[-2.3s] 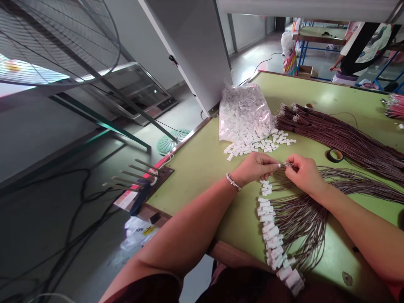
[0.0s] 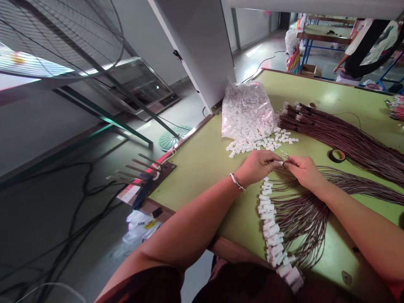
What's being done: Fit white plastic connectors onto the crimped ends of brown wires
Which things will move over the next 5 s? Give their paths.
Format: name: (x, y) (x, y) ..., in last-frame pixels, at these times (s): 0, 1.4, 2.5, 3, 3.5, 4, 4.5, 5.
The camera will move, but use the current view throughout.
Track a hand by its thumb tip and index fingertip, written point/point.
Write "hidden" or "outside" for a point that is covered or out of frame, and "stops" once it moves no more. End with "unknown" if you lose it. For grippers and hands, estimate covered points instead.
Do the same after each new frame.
white plastic connector: (280, 163) (267, 163) hidden hidden hidden hidden hidden hidden
white plastic connector: hidden (257, 146) (277, 160) (278, 161) (281, 164) stops
left hand: (280, 164)/(283, 164) (258, 149)/(255, 148) (277, 156)/(277, 161) (279, 158)/(277, 163) (282, 165)/(279, 169) stops

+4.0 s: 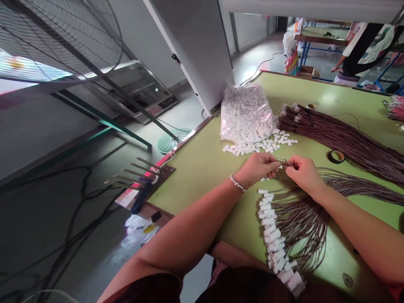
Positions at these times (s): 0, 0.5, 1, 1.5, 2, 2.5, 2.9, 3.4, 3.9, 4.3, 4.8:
white plastic connector: (280, 167) (280, 166) (281, 165) (281, 166) (265, 166) (265, 166) hidden hidden hidden hidden hidden
white plastic connector: hidden hidden hidden hidden hidden (256, 147) (276, 160) (277, 162) (280, 164) stops
left hand: (280, 164)/(278, 170) (281, 163)/(278, 168) (281, 166)/(281, 169) (280, 167)/(279, 171) (261, 149)/(259, 154) (254, 151)/(258, 153) (278, 160)/(278, 160) (277, 158)/(277, 159) (282, 165)/(282, 164) stops
right hand: (287, 168)/(289, 171) (287, 168)/(289, 171) (286, 167)/(289, 170) (287, 165)/(292, 170) (287, 157)/(288, 160) (287, 163)/(290, 165) (289, 165)/(292, 167) (289, 165)/(292, 167) (284, 166)/(287, 168) stops

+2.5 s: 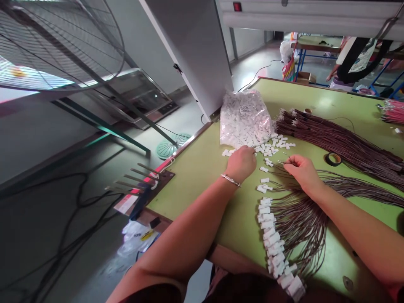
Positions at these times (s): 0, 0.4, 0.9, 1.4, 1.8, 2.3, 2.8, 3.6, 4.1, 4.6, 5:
white plastic connector: (254, 151) (274, 164) (275, 166) (278, 168) (279, 169) (280, 168) hidden hidden hidden hidden hidden
white plastic connector: hidden hidden hidden hidden hidden hidden hidden (272, 163) (276, 164) (280, 171) (279, 168)
left hand: (252, 156)/(256, 157) (276, 163)/(276, 163) (275, 162)/(275, 163) (280, 168)/(280, 168) (280, 168)/(279, 168) (279, 168)/(279, 168) (266, 172)/(266, 177) (275, 161)/(272, 162) (276, 163)/(277, 162) (281, 171)/(280, 171) (280, 168)/(279, 169)

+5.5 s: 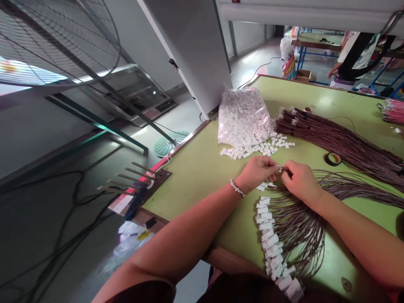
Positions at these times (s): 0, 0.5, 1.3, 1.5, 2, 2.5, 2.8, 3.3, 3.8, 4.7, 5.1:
white plastic connector: (280, 169) (276, 168) (280, 169) (277, 166) (278, 165) (279, 167) (282, 169) (279, 167) (279, 166) (263, 169) (263, 169)
left hand: (281, 169)/(278, 172) (280, 166)/(275, 171) (281, 169)/(279, 170) (281, 163)/(275, 169) (281, 168)/(280, 164) (278, 168)/(278, 169) (279, 170)/(279, 173) (278, 167)/(277, 168) (278, 166)/(276, 167) (256, 158)/(257, 160) (252, 155)/(254, 157)
right hand: (284, 171)/(286, 176) (284, 172)/(285, 176) (284, 170)/(286, 175) (285, 169)/(283, 172) (285, 167)/(285, 172) (285, 169)/(285, 174) (285, 169)/(287, 173) (286, 168)/(287, 172) (286, 169)/(285, 173) (291, 155)/(288, 153) (286, 161)/(284, 165)

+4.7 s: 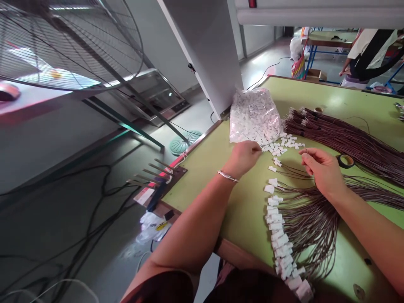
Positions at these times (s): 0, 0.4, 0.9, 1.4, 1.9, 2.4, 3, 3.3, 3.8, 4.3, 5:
bundle of brown wires: (328, 206) (328, 206) (328, 206) (328, 206) (328, 206) (328, 206) (328, 206) (328, 206) (328, 206) (328, 206) (343, 215)
white plastic connector: hidden (263, 151) (285, 165) (286, 162) (286, 165) (289, 168) (290, 171) (289, 172) hidden hidden hidden
left hand: (267, 157)/(268, 159) (263, 155)/(265, 157) (283, 163)/(282, 161) (287, 166)/(288, 160) (286, 166)/(288, 163) (291, 168)/(287, 167) (293, 169)/(289, 169) (290, 173)/(288, 174) (289, 172)/(292, 174) (278, 162)/(281, 166) (337, 215)/(312, 210)
right hand: (302, 156)/(299, 154) (297, 162)/(295, 166) (297, 168)/(295, 173) (300, 166)/(299, 172) (300, 166)/(298, 172) (294, 169)/(294, 171) (294, 171)/(293, 173) (294, 171)/(295, 173) (296, 176)/(294, 179) (321, 171)/(317, 173) (333, 250)/(315, 234)

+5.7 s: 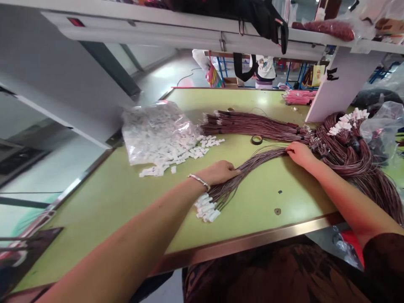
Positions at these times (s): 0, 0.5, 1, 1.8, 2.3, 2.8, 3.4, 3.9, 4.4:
bundle of brown wires: (249, 165) (253, 158) (255, 160) (259, 154) (243, 164) (255, 158) (255, 152) (246, 163) (243, 158)
black tape roll: (257, 140) (257, 140) (257, 140) (257, 140) (257, 140) (257, 140) (257, 140) (257, 140) (248, 141)
left hand: (240, 172)/(232, 177) (273, 159)/(275, 163) (285, 165)/(281, 166) (263, 157)/(256, 149) (240, 175)/(233, 172) (238, 173)/(237, 176) (222, 138)/(221, 138) (216, 176)/(219, 177) (225, 170)/(223, 174)
right hand: (289, 151)/(285, 153) (292, 161)/(290, 163) (294, 161)/(290, 163) (302, 164)/(301, 168) (342, 132)/(342, 134) (282, 165)/(273, 152) (249, 156)/(247, 157) (246, 170)/(243, 167) (252, 146)/(249, 146)

